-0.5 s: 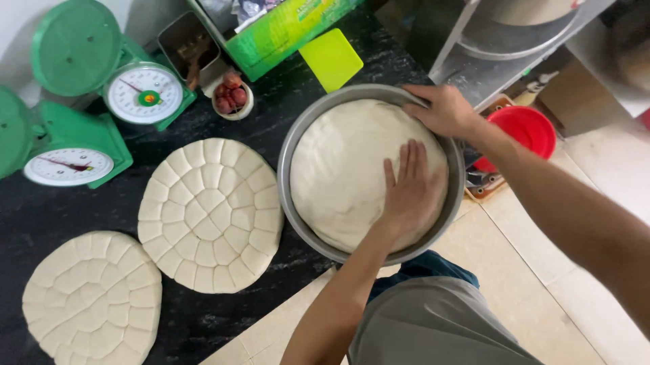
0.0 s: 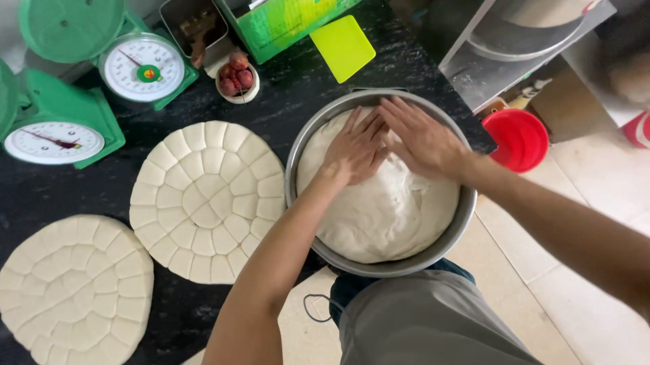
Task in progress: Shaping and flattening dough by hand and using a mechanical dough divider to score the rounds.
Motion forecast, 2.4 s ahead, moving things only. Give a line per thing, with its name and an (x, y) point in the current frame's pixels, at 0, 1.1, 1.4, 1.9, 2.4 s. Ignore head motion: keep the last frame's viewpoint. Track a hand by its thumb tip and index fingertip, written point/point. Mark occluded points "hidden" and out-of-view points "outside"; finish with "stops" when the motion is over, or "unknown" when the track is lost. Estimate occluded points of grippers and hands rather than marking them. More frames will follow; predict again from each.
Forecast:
round metal pan of dough: (381, 182) (381, 182) (381, 182) (376, 176) (500, 180)
left hand: (390, 149)/(390, 122) (383, 169)/(392, 138) (385, 172)/(388, 139) (369, 275)/(332, 272) (469, 256)/(452, 234)
right hand: (385, 133)/(375, 103) (388, 257)/(384, 222) (411, 250)/(393, 230) (388, 107)/(380, 99) (598, 160)/(580, 164)

